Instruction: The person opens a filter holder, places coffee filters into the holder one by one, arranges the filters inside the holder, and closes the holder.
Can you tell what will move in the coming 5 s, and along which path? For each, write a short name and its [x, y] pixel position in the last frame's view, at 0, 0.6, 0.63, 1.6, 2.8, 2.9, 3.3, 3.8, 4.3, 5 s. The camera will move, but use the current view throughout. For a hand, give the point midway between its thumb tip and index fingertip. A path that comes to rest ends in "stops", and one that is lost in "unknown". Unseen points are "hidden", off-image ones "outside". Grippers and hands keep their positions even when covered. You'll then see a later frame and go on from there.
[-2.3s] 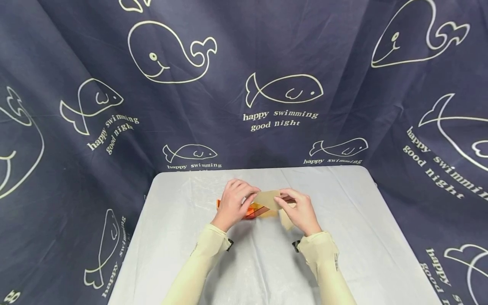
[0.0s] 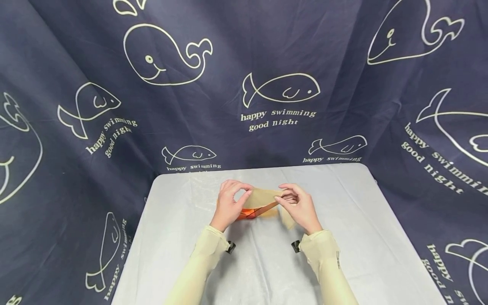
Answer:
right hand: [282, 194] [283, 198] [283, 199] [280, 201] [281, 203] [281, 202] [280, 204] [282, 202] [283, 202] [279, 200]

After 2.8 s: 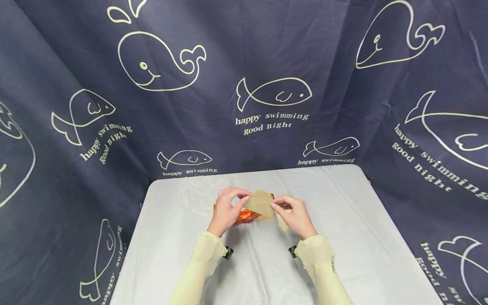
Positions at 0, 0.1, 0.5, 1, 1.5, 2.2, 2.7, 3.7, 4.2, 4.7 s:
brown paper coffee filter: [260, 202] [260, 203] [260, 205] [261, 204] [261, 205] [260, 205] [257, 201] [233, 202] [228, 204] [228, 207]
left hand: [255, 197] [255, 197] [256, 197] [255, 198] [256, 199] [254, 200] [228, 196] [223, 212] stops
right hand: [276, 204] [276, 204] [275, 206] [277, 204] [278, 203] [274, 201] [270, 200] [246, 201] [241, 203] [240, 206]

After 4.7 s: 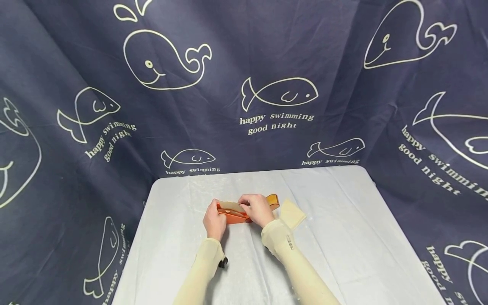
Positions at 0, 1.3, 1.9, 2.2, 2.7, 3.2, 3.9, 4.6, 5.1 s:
left hand: [225, 211] [226, 211] [226, 210] [226, 210] [226, 208] [243, 203] [275, 225] stops
right hand: [243, 206] [242, 213] [242, 214] [243, 211] [256, 204] [290, 191] [309, 211] [307, 217] [307, 212]

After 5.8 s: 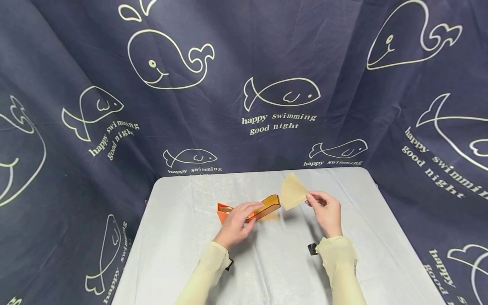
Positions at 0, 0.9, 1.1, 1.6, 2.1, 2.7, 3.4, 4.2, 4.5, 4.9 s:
brown paper coffee filter: [292, 192] [282, 192] [276, 194] [267, 203] stops
left hand: [263, 213] [255, 202] [256, 197] [265, 193] [262, 196] stops
right hand: [313, 194] [301, 193] [295, 194] [284, 200] [282, 199] [282, 203] stops

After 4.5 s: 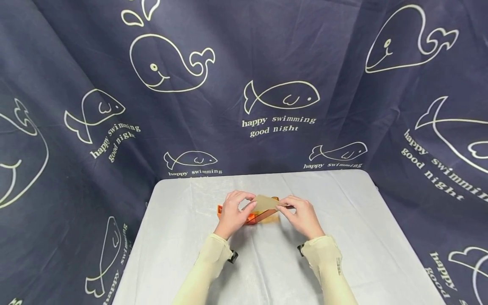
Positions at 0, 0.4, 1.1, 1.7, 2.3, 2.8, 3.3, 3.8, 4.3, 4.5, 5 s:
left hand: [261, 201] [262, 201] [262, 201] [263, 203] [265, 205] [264, 203] [264, 204] [262, 204] [261, 204] [260, 204] [226, 202]
right hand: [281, 208] [281, 209] [282, 207] [283, 205] [284, 205] [283, 206] [282, 206] [280, 206] [277, 204] [276, 203] [267, 202]

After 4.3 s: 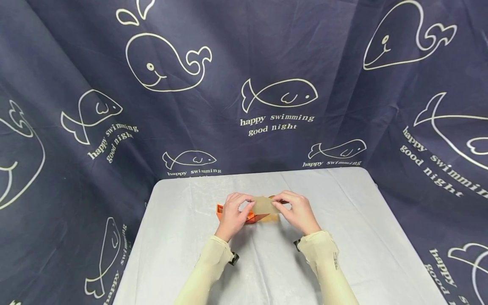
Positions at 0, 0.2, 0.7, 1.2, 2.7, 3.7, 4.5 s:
orange filter holder with hinged amber lid: [249, 218] [249, 218] [249, 218] [240, 217] [237, 219] [236, 219] [243, 217]
brown paper coffee filter: [264, 205] [263, 205] [254, 203] [235, 202] [228, 209] [229, 212] hidden
left hand: [259, 203] [258, 203] [225, 201] [226, 210] [225, 215] stops
right hand: [276, 203] [275, 202] [266, 201] [247, 201] [239, 211] [240, 215] [287, 186]

